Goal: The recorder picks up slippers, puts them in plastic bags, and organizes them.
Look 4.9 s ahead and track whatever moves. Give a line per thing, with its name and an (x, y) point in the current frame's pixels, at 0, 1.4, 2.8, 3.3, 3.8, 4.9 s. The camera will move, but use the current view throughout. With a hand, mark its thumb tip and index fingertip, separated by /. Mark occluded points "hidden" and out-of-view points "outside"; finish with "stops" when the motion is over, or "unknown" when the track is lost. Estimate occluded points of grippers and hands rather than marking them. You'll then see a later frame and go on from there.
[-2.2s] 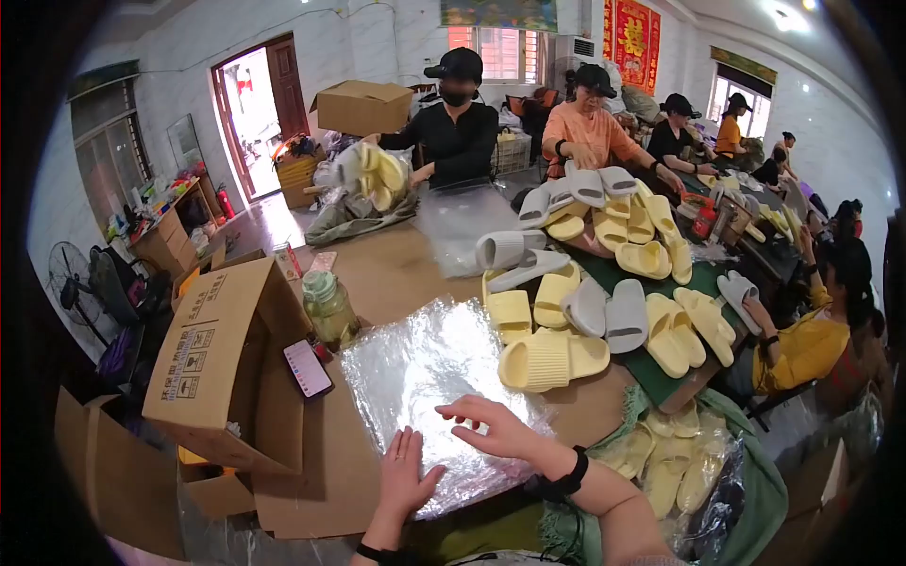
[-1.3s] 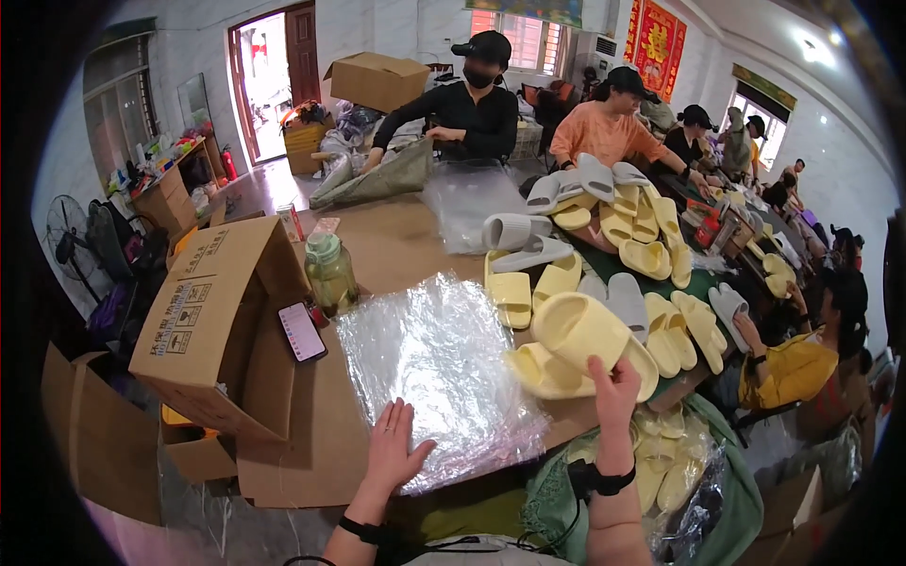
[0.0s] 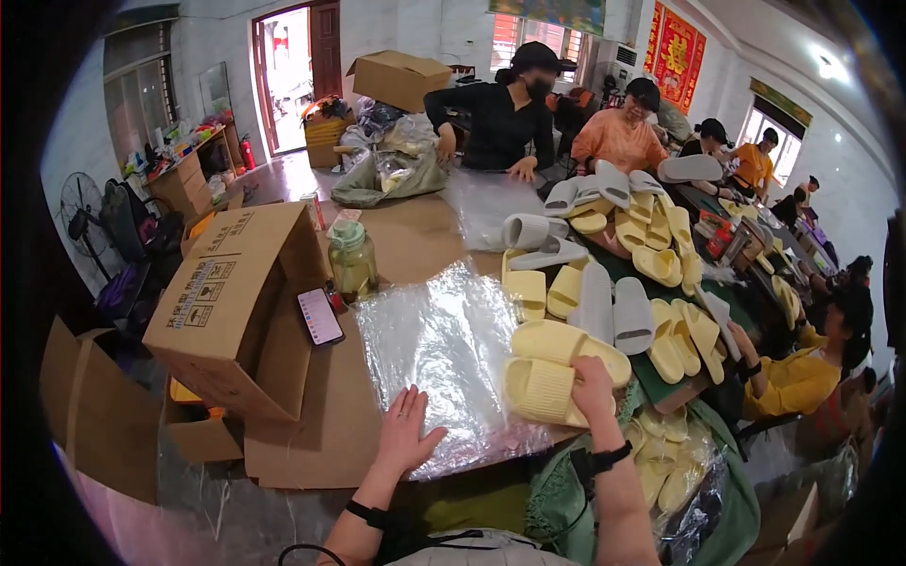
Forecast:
pair of yellow slippers: (563, 372) (566, 406) (579, 424) (515, 457) (499, 424) (474, 369)
clear plastic bag: (446, 368) (446, 368) (451, 373) (455, 372) (465, 376) (469, 378)
left hand: (443, 431)/(421, 396) (436, 438)/(431, 402) (453, 417)/(457, 409) (456, 419)/(461, 403) (490, 445)/(501, 425) (444, 426)/(432, 390)
right hand: (571, 376)/(573, 365) (569, 402)/(582, 411) (591, 432)/(595, 417) (529, 472)/(533, 459) (505, 431)/(517, 427) (521, 416)/(520, 414)

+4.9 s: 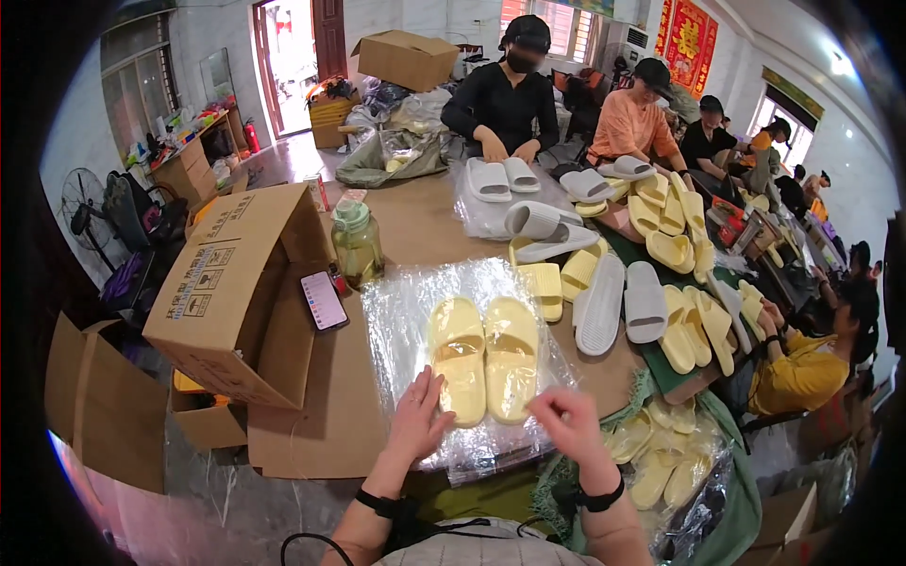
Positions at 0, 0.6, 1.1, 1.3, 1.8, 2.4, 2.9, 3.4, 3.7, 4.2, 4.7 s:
pair of yellow slippers: (484, 358) (478, 355) (534, 384) (618, 413) (726, 482) (695, 483) stops
clear plastic bag: (478, 365) (478, 360) (534, 388) (612, 414) (727, 483) (695, 485) stops
pair of grey slippers: (620, 303) (620, 303) (620, 303) (620, 303) (620, 303) (620, 303) (620, 303) (620, 303) (614, 305) (617, 331) (603, 353)
right hand: (531, 407)/(530, 406) (473, 353)/(494, 355) (543, 391)/(550, 393) (636, 434)/(639, 438) (735, 478)/(731, 490) (684, 476)/(710, 480) (636, 362)/(663, 351) (623, 347)/(653, 333) (618, 308)/(645, 285) (608, 318)/(637, 287) (604, 353)/(619, 329)

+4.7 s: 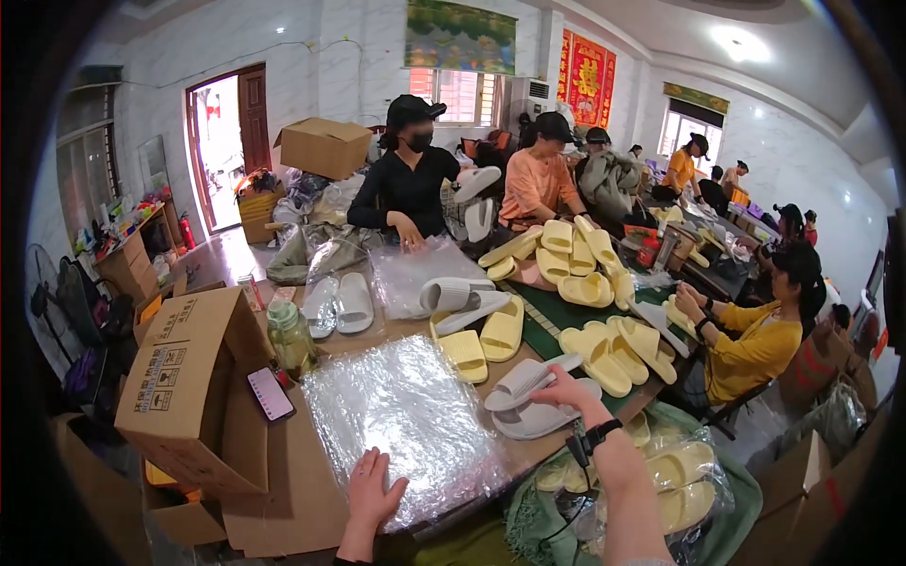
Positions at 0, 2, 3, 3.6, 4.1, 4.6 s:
pair of grey slippers: (541, 398) (462, 435) (459, 432) (453, 434) (496, 449) (525, 428)
right hand: (534, 397)/(545, 373) (491, 435)/(490, 399) (461, 441)/(464, 411) (459, 434)/(467, 428) (498, 449)/(510, 447) (525, 422)/(537, 423)

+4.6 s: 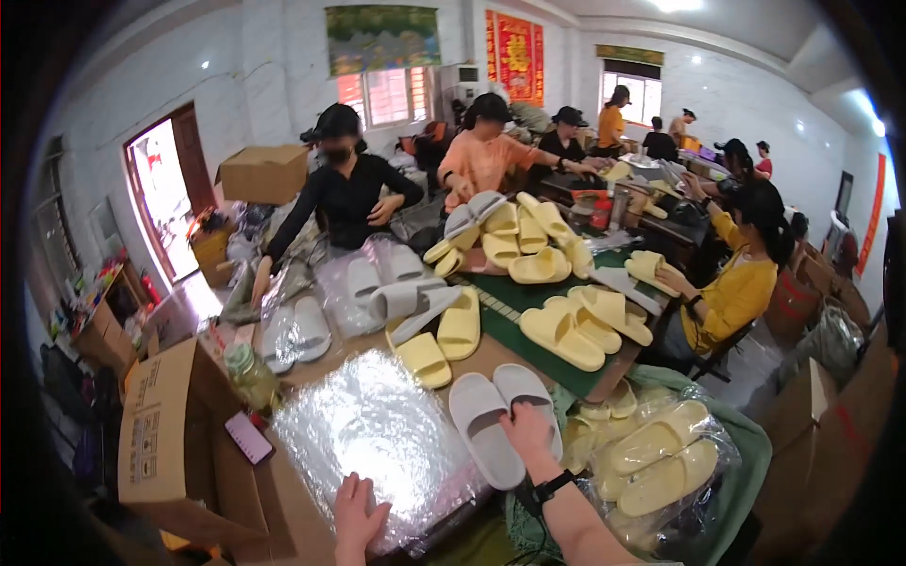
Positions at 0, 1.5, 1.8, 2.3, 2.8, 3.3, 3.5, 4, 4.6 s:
pair of grey slippers: (504, 422) (514, 413) (540, 427) (552, 437) (469, 513) (495, 486) (481, 491) (401, 425) (388, 442)
clear plastic bag: (375, 441) (375, 441) (375, 441) (384, 446) (384, 447) (389, 446) (393, 448) (414, 445) (399, 445)
left hand: (389, 507)/(369, 483) (421, 505)/(418, 491) (408, 503)/(406, 486) (425, 502)/(419, 485) (391, 473)/(401, 465) (411, 484)/(412, 465) (440, 495)/(437, 473) (464, 525)/(465, 494) (398, 507)/(364, 472)
right hand: (503, 416)/(515, 415) (521, 418)/(527, 417) (553, 436)/(552, 423) (573, 443)/(564, 431) (500, 524)/(487, 509) (495, 500)/(501, 488) (478, 502)/(485, 492) (402, 435)/(415, 429) (453, 520)/(444, 515)

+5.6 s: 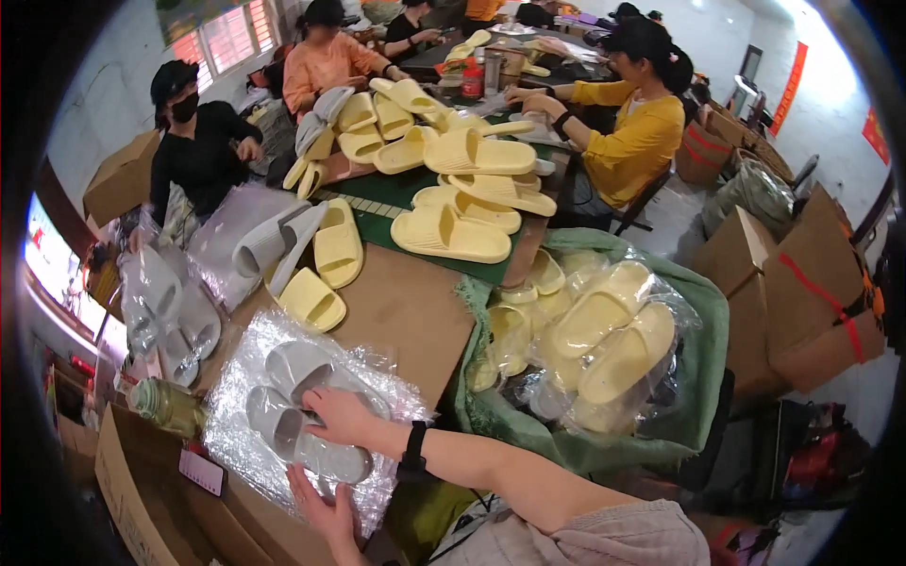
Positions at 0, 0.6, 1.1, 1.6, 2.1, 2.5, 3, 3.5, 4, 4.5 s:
green woven sack: (592, 351) (592, 351) (592, 351) (592, 351) (592, 351) (592, 351) (603, 340) (596, 340) (566, 363) (569, 358)
left hand: (341, 488)/(298, 465) (356, 492)/(308, 473) (352, 495)/(311, 471) (333, 489)/(301, 455) (314, 478)/(292, 446) (284, 450)/(273, 440) (605, 440)/(582, 393) (680, 384)/(678, 386) (506, 442)/(490, 452) (483, 428)/(484, 430)
right hand: (310, 430)/(311, 406) (317, 432)/(320, 412) (371, 449)/(363, 431) (695, 516)/(703, 510) outside (677, 474)/(688, 470) (709, 358)/(708, 347) (699, 311)/(695, 316) (711, 316)/(709, 316) (663, 317)/(650, 299)

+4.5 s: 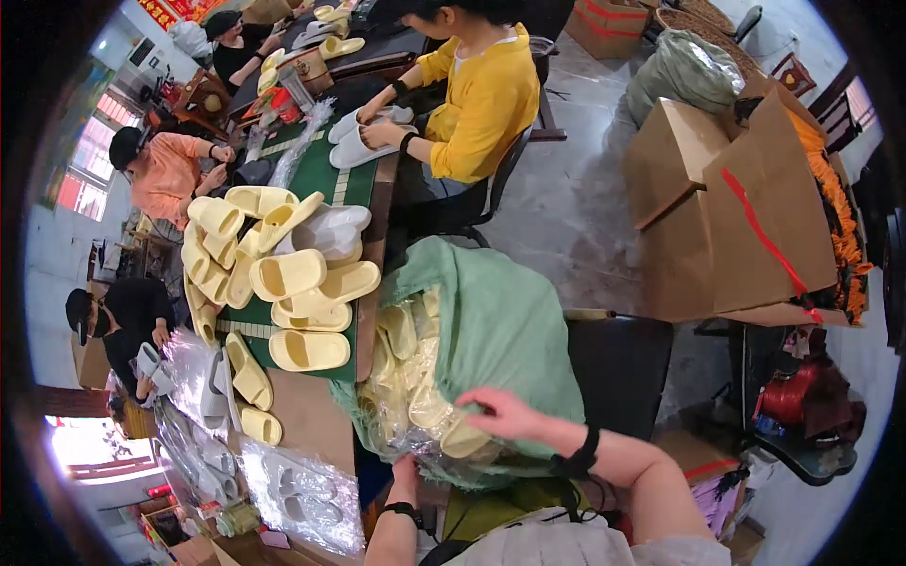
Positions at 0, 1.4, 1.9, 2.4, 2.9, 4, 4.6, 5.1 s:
green woven sack: (467, 361) (450, 360) (437, 374) (461, 374) (458, 375) (527, 404) (554, 387) (508, 356)
black padded stool: (617, 379) (615, 376) (642, 383) (674, 393) stops
left hand: (409, 453)/(412, 452) (364, 452)/(367, 450) (360, 468)/(364, 470) (367, 467)/(362, 463) (404, 477)/(403, 468) (426, 537)/(433, 530) (492, 531)/(509, 519) (518, 454)/(507, 430)
right hand: (467, 420)/(456, 397) (566, 447)/(563, 452) (673, 484)/(669, 486) (578, 437)/(589, 419) (503, 381)/(490, 368) (746, 334)/(732, 324) (739, 347)/(728, 357) (510, 428)/(494, 416)

